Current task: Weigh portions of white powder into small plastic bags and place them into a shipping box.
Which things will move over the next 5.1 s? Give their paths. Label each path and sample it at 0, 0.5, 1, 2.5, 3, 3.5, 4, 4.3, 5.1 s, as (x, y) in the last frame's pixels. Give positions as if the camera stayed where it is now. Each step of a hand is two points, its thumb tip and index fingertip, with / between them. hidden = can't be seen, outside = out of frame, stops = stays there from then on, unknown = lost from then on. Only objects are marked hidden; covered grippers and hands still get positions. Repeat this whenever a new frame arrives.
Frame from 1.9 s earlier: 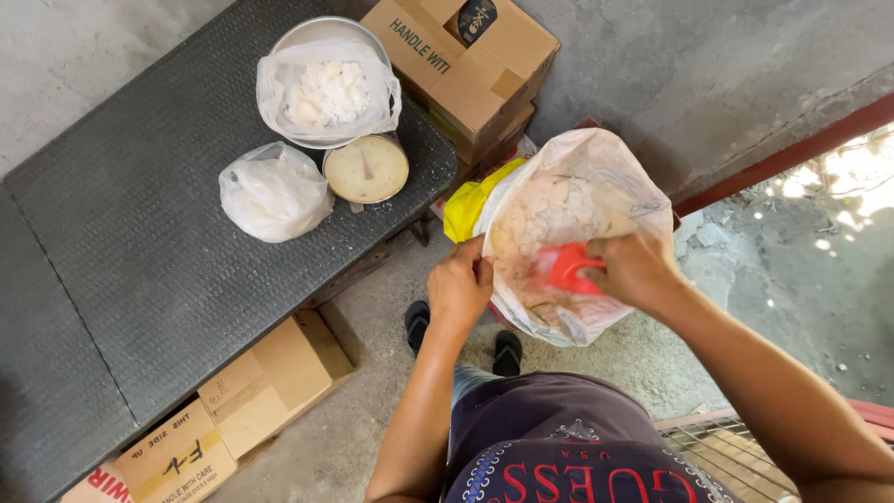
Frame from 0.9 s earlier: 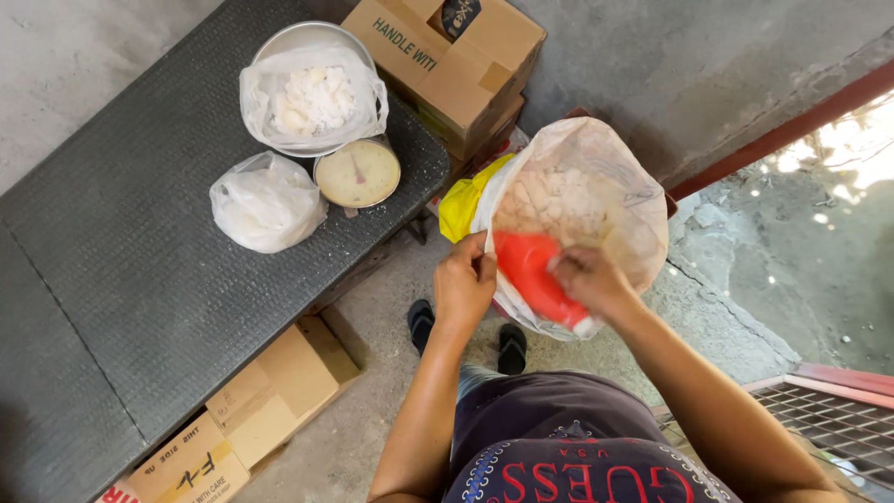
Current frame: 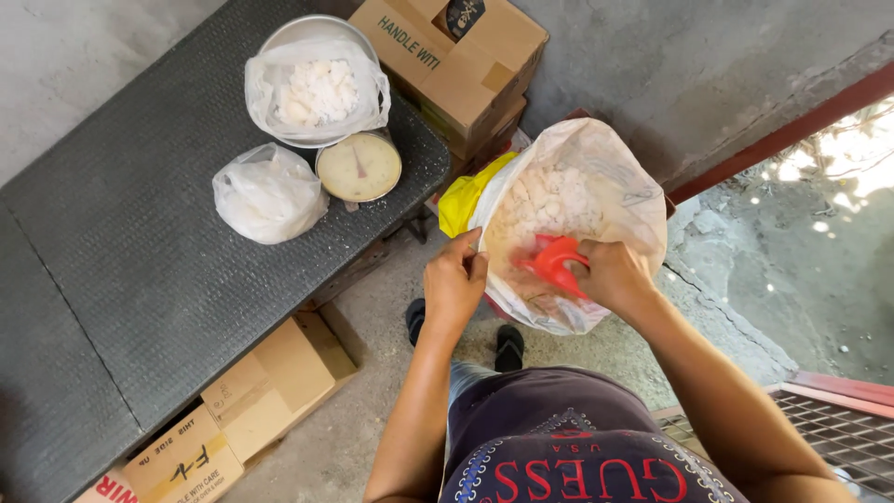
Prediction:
red plastic scoop: (555, 264) (587, 240) (583, 277) (569, 240) (560, 234) (549, 237) (569, 245) (573, 228) (330, 108)
left hand: (484, 254)/(477, 230) (485, 273)/(471, 238) (480, 271)/(477, 239) (480, 262)/(475, 230) (486, 263)/(479, 232) (497, 269)/(488, 236) (494, 262)/(486, 234) (473, 237)/(464, 210) (317, 191)/(324, 162)
right hand: (572, 268)/(580, 260) (605, 246)/(610, 248) (588, 262)/(593, 255) (582, 255)/(595, 247) (574, 246)/(586, 240) (560, 250)/(572, 243) (592, 261)/(605, 252) (606, 250)/(613, 238) (345, 121)/(352, 97)

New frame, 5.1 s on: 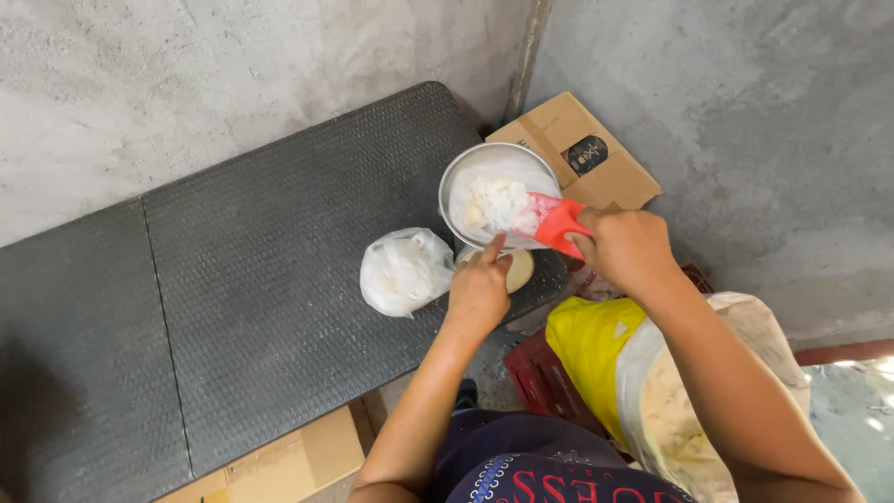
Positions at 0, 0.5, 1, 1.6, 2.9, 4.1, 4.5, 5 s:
red plastic scoop: (555, 224) (555, 212) (656, 313) (772, 454) (699, 362) (689, 392) (706, 422) (717, 411)
left hand: (495, 283)/(508, 259) (502, 282)/(514, 256) (594, 356)/(606, 331) (683, 473)/(694, 444) (633, 348)/(642, 316) (660, 409)/(667, 368) (656, 461)/(665, 421) (628, 429)/(634, 389)
right hand: (568, 239)/(579, 220) (578, 231)/(598, 221) (687, 342)/(695, 340) (803, 495)/(816, 494) (700, 378)/(715, 388) (701, 417)/(715, 416) (724, 450)/(733, 449) (750, 444)/(759, 437)

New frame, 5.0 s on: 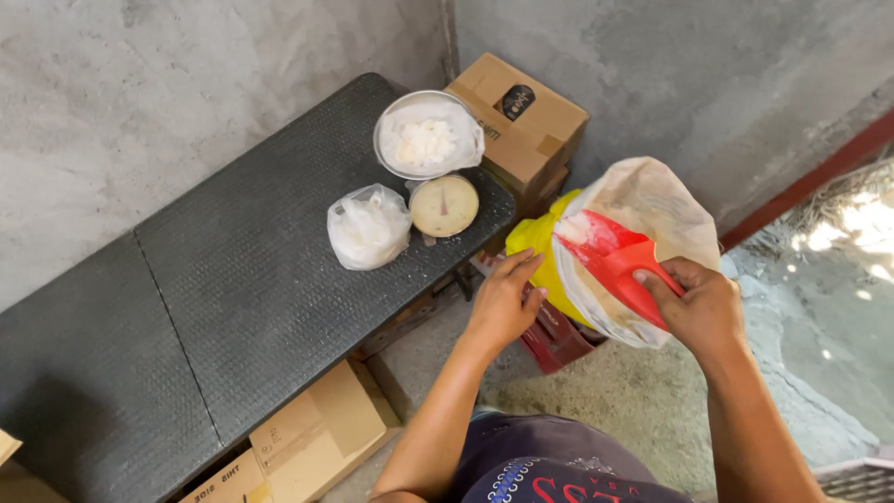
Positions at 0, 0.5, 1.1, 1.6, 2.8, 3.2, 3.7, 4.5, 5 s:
red plastic scoop: (615, 260) (477, 171) (434, 126) (501, 142) (641, 256) (620, 244) (616, 247) (654, 216) (499, 136)
left hand: (541, 291)/(539, 256) (425, 218)/(410, 186) (406, 196)/(392, 169) (498, 232)/(496, 200) (576, 272)/(566, 225) (573, 271)/(567, 223) (575, 272)/(570, 226) (554, 239)/(545, 206) (471, 214)/(459, 181)
right hand: (642, 277)/(653, 273) (493, 170)/(510, 170) (439, 139)/(455, 131) (523, 143)/(542, 140) (650, 263)/(664, 263) (631, 256)/(643, 254) (625, 256)/(637, 255) (690, 226)/(696, 221) (520, 141)/(538, 133)

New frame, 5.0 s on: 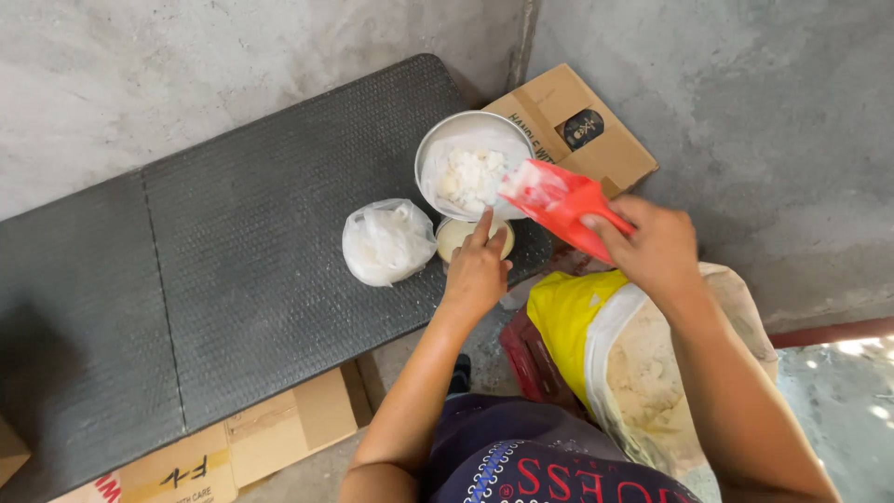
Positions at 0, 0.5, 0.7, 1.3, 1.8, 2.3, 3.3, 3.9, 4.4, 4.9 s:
red plastic scoop: (563, 204) (476, 162) (480, 155) (493, 175) (718, 322) (718, 395) (657, 349) (657, 346) (688, 367) (712, 389)
left hand: (506, 269)/(502, 230) (489, 257)/(485, 226) (486, 257)/(482, 225) (513, 280)/(518, 244) (610, 362)/(613, 318) (615, 386)/(609, 341) (610, 360)/(617, 324) (612, 362)/(620, 326) (619, 365)/(619, 325) (635, 378)/(632, 325)
right hand: (587, 219)/(609, 213) (492, 179)/(503, 176) (509, 165)/(514, 168) (524, 187)/(547, 178) (757, 347)/(762, 354) (737, 411)/(754, 408) (661, 366)/(674, 372) (661, 364)/(675, 364) (703, 387)/(717, 385) (739, 416)/(753, 407)

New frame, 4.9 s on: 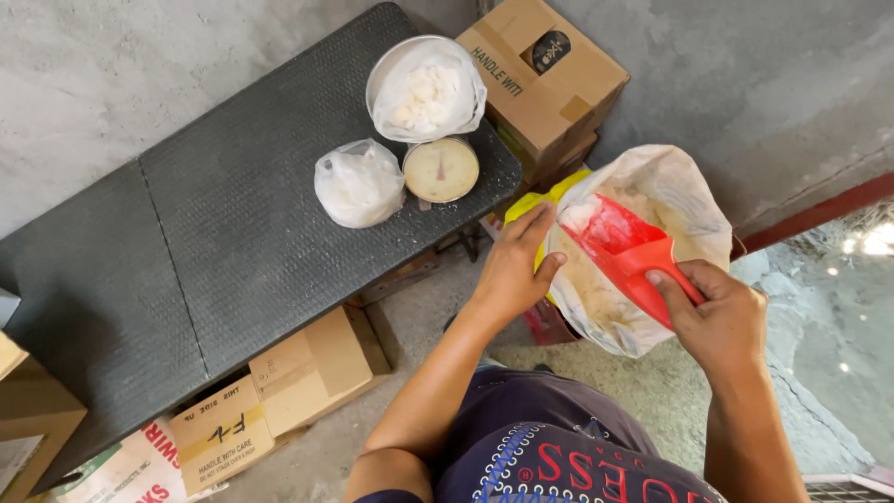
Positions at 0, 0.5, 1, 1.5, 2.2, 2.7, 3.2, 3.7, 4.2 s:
red plastic scoop: (627, 253) (497, 143) (429, 99) (461, 114) (626, 231) (630, 271) (592, 280) (584, 274) (584, 274)
small plastic bag of white powder: (427, 95) (427, 95) (427, 95) (427, 95) (427, 95) (427, 95) (427, 95) (427, 95) (412, 104)
left hand: (561, 257)/(550, 207) (417, 182)/(393, 138) (391, 174)/(372, 133) (395, 202)/(378, 163) (551, 295)/(544, 249) (571, 318)/(562, 268) (524, 289)/(511, 242) (423, 185)/(416, 144) (375, 132)/(363, 98)
right hand: (658, 276)/(674, 267) (504, 151)/(525, 146) (431, 110)/(435, 107) (459, 118)/(478, 110) (642, 249)/(649, 255) (637, 291)/(659, 281) (566, 266)/(577, 249) (469, 175)/(479, 155) (452, 110)/(459, 107)

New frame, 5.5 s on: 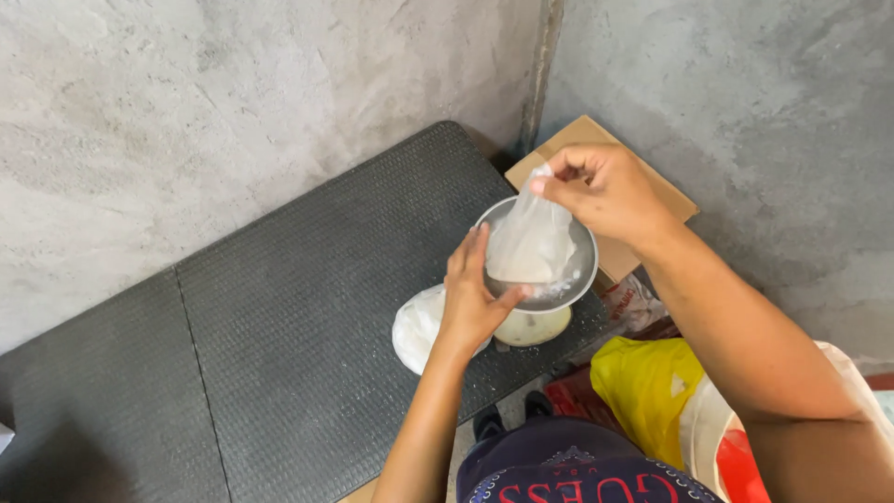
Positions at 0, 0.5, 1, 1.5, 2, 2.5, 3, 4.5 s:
small plastic bag of white powder: (531, 243) (542, 252) (542, 251) (533, 282) (538, 252) (530, 248) (534, 251) (543, 257)
left hand: (529, 292)/(484, 225) (540, 249)/(544, 231) (532, 227)/(538, 214) (534, 244)/(537, 236) (519, 230)/(525, 226) (525, 239)/(528, 236) (532, 242)/(531, 237) (547, 250)/(540, 239)
right hand: (534, 190)/(538, 190) (596, 197)/(599, 187) (583, 322)/(576, 315) (588, 195)/(582, 184) (568, 226)/(575, 205) (531, 261)/(533, 244) (541, 253)/(542, 245) (553, 230)/(554, 229)

